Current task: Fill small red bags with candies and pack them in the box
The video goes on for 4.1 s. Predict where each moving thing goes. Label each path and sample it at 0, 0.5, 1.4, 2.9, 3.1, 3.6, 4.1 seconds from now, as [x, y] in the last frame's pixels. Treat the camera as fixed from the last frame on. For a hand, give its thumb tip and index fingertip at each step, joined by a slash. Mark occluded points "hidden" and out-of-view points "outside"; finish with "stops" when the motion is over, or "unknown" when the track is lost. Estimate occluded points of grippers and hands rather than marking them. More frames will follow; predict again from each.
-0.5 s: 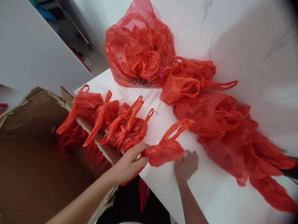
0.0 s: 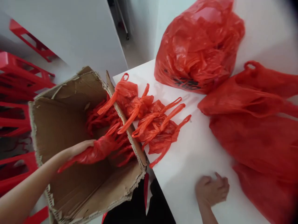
small knotted red bag: [99, 150] [96, 126] hidden hidden hidden hidden hidden
small knotted red bag: [164, 138] [164, 138] [141, 197] [104, 134] [101, 125] hidden hidden
left hand: [99, 141]/[99, 143] [103, 132]/[105, 130] [130, 181]/[138, 184] [114, 133]/[113, 131] [103, 127]/[103, 125] [163, 137]/[162, 136] unknown

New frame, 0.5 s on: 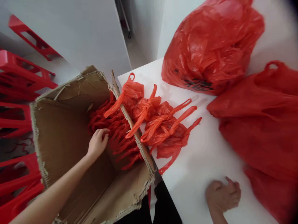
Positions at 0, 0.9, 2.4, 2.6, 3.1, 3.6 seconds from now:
small knotted red bag: [172, 142] [160, 212] [107, 135] [105, 126] hidden hidden
left hand: [107, 134]/[109, 132] [148, 195]/[155, 196] [117, 134]/[116, 131] [107, 128]/[106, 126] [173, 141]/[172, 140] unknown

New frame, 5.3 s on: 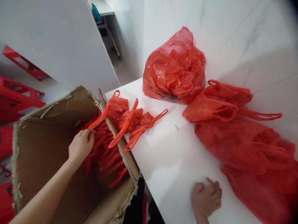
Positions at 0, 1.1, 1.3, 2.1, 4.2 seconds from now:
small knotted red bag: [144, 123] [105, 154] [99, 159] hidden hidden

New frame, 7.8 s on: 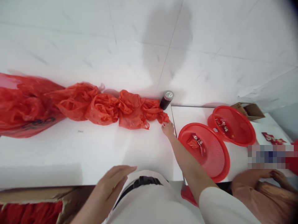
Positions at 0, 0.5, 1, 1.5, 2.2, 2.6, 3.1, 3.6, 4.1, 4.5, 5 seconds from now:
small red plastic bag: [162, 118] [143, 150] [147, 149] [142, 161] [141, 162] [136, 152] [142, 162] [146, 153] [142, 156] [143, 154] [146, 150]
handful of wrapped candies: [196, 143] [196, 143] [196, 143] [196, 143] [196, 143] [196, 143] [196, 143] [196, 143] [196, 149] [193, 151] [187, 154]
left hand: [125, 183]/[134, 172] [139, 151]/[140, 150] [132, 151]/[134, 147] [113, 156]/[115, 146] [120, 159]/[121, 140] [112, 163]/[108, 142] [135, 169]/[133, 146] [136, 150]/[130, 139] [132, 155]/[125, 145] [129, 152]/[130, 148] [138, 161]/[142, 160]
right hand: [163, 127]/[162, 124] [145, 164]/[143, 165] [166, 157]/[164, 157] [161, 152]/[162, 151] [145, 169]/[144, 163] [150, 169]/[148, 163] unknown

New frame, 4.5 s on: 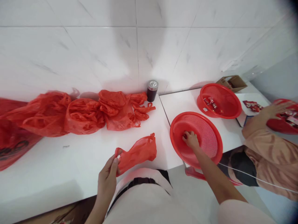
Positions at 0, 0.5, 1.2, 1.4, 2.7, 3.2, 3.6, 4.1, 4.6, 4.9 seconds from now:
small red plastic bag: [137, 154] [138, 152] [129, 157] [128, 156] [106, 196] [106, 212] [110, 211] [112, 189] [122, 165] [125, 165]
handful of wrapped candies: [188, 136] [180, 143] [130, 155] [130, 155] [121, 166] hidden hidden hidden hidden hidden
left hand: [118, 158]/[120, 152] [130, 164]/[135, 162] [118, 160]/[119, 153] [116, 159]/[117, 152] [85, 181]/[90, 178] [122, 177]/[126, 182] [121, 191]/[125, 197] [107, 178]/[115, 168] [100, 179]/[105, 182] [120, 169]/[122, 158]
right hand: [183, 136]/[184, 134] [180, 134]/[176, 135] [189, 143]/[193, 138] unknown

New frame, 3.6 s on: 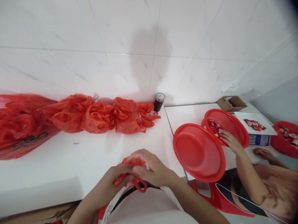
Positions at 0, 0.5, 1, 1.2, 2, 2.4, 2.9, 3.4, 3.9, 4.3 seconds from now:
small red plastic bag: [135, 170] [129, 167] [131, 159] [132, 162] [136, 157] [135, 154] [134, 158] [104, 162] [65, 164] [65, 164]
small red plastic bag: [147, 122] [147, 122] [147, 122] [147, 122] [147, 122] [147, 122] [147, 122] [145, 126] [147, 141] [143, 147]
left hand: [132, 175]/[135, 182] [118, 168]/[125, 162] [108, 173]/[111, 178] [124, 168]/[127, 159] [125, 160]/[128, 157] [124, 158]/[126, 156] [123, 165]/[125, 157] [96, 165]/[98, 162] [134, 146]/[129, 137] [119, 146]/[119, 152]
right hand: [133, 172]/[128, 167] [138, 160]/[141, 166] [148, 145]/[147, 149] [138, 163]/[141, 154] [148, 151]/[146, 149] [149, 148]/[147, 147] [151, 146]/[150, 141] [150, 130]/[147, 130] [155, 135]/[156, 135] [167, 134]/[170, 136]

